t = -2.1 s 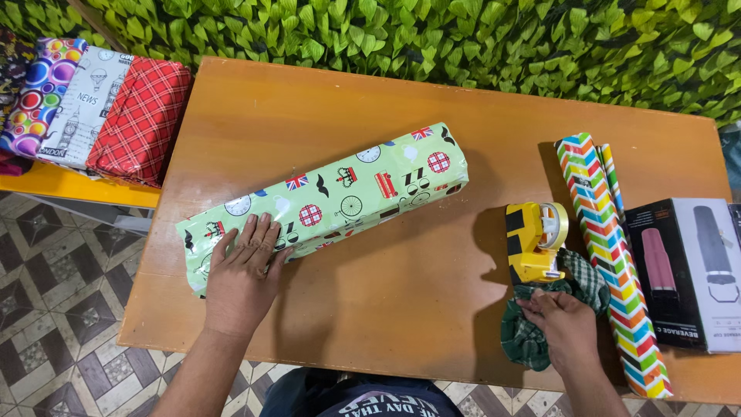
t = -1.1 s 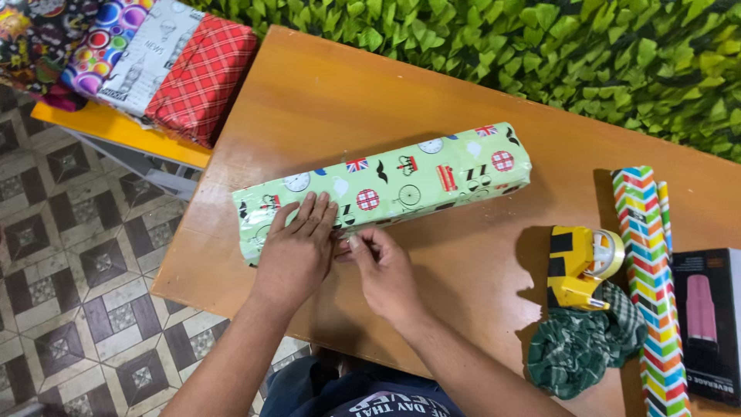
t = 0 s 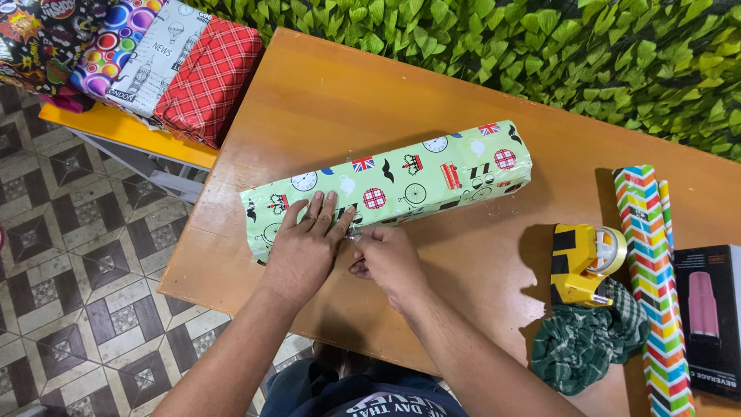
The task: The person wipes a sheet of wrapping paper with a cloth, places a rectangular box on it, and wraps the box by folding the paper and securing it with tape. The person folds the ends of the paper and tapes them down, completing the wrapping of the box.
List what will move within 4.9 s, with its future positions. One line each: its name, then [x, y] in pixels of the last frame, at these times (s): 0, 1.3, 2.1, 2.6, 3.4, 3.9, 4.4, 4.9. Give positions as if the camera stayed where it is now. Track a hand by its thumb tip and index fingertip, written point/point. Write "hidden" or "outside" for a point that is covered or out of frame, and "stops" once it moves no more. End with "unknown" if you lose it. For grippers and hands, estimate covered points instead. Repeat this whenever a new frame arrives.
long box wrapped in green London-print paper: [389, 186] [390, 188] [391, 184] [391, 184] [401, 187] [412, 194] [411, 188] [391, 180]
left hand: [334, 236]/[348, 207] [332, 238]/[347, 207] [338, 259]/[346, 207] [328, 232]/[317, 186] [338, 262]/[325, 248] [362, 265]/[355, 266] [367, 324]/[346, 256] [354, 306]/[352, 268]
right hand: [358, 237]/[355, 248] [357, 237]/[368, 240] [355, 229]/[382, 231] [369, 240]/[393, 241] [421, 259]/[421, 243] [464, 307]/[459, 286] [410, 331]/[450, 284] [429, 286]/[448, 260]

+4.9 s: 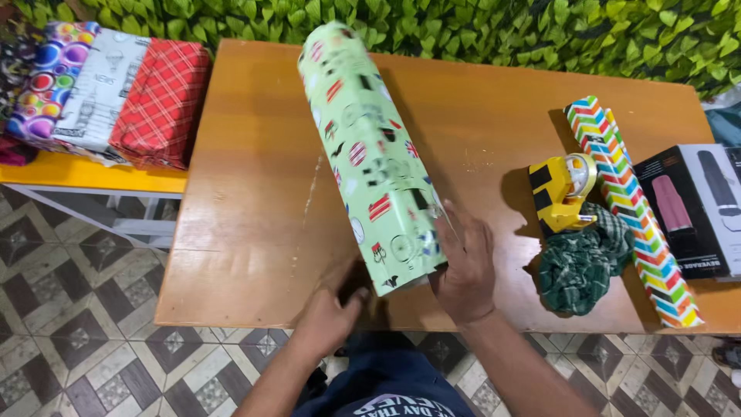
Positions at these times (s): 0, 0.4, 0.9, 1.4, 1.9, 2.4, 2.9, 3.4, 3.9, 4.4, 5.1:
long box wrapped in green London-print paper: [370, 156] [343, 171] [343, 163] [338, 154] [335, 157] [335, 153] [334, 149] [336, 153] [323, 152] [327, 147] [323, 134]
left hand: [360, 290]/[350, 256] [321, 265]/[297, 225] [393, 238]/[360, 179] [363, 207]/[358, 155] [373, 210]/[365, 153] [371, 209]/[384, 152] [375, 207]/[382, 152] [372, 209]/[382, 151] [385, 200]/[387, 163] [362, 218]/[349, 183] [338, 237]/[326, 242]
right hand: [426, 247]/[439, 214] [442, 282]/[440, 243] [455, 257]/[463, 239] [455, 260]/[467, 240] [405, 210]/[409, 203] [410, 209]/[418, 206] [423, 223]/[426, 229] [403, 260]/[406, 232] [385, 258]/[388, 225] [394, 275]/[388, 235] [352, 276]/[349, 232]

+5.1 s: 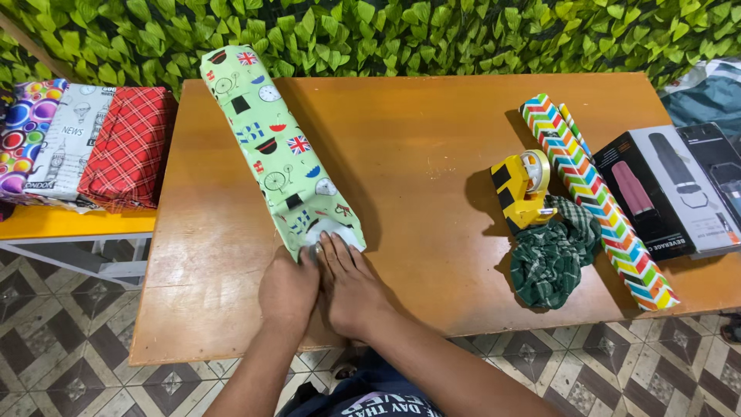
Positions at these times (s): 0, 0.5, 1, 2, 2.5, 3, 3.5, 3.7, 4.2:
long box wrapped in green London-print paper: [278, 151] [274, 151] [271, 149] [273, 157] [266, 158] [267, 165] stops
left hand: [305, 251]/[295, 258] [283, 254]/[277, 261] [279, 259]/[273, 249] [272, 217]/[260, 223] [271, 231]/[263, 245] [279, 259]/[276, 276] [281, 274]/[277, 291] [285, 277]/[276, 292] [285, 287]/[274, 295]
right hand: [322, 289]/[315, 245] [335, 268]/[349, 254] [340, 246]/[349, 256] [322, 206]/[331, 211] [324, 220]/[340, 229] [342, 248]/[356, 258] [348, 260]/[355, 262] [347, 265]/[358, 268] [348, 268]/[354, 256]

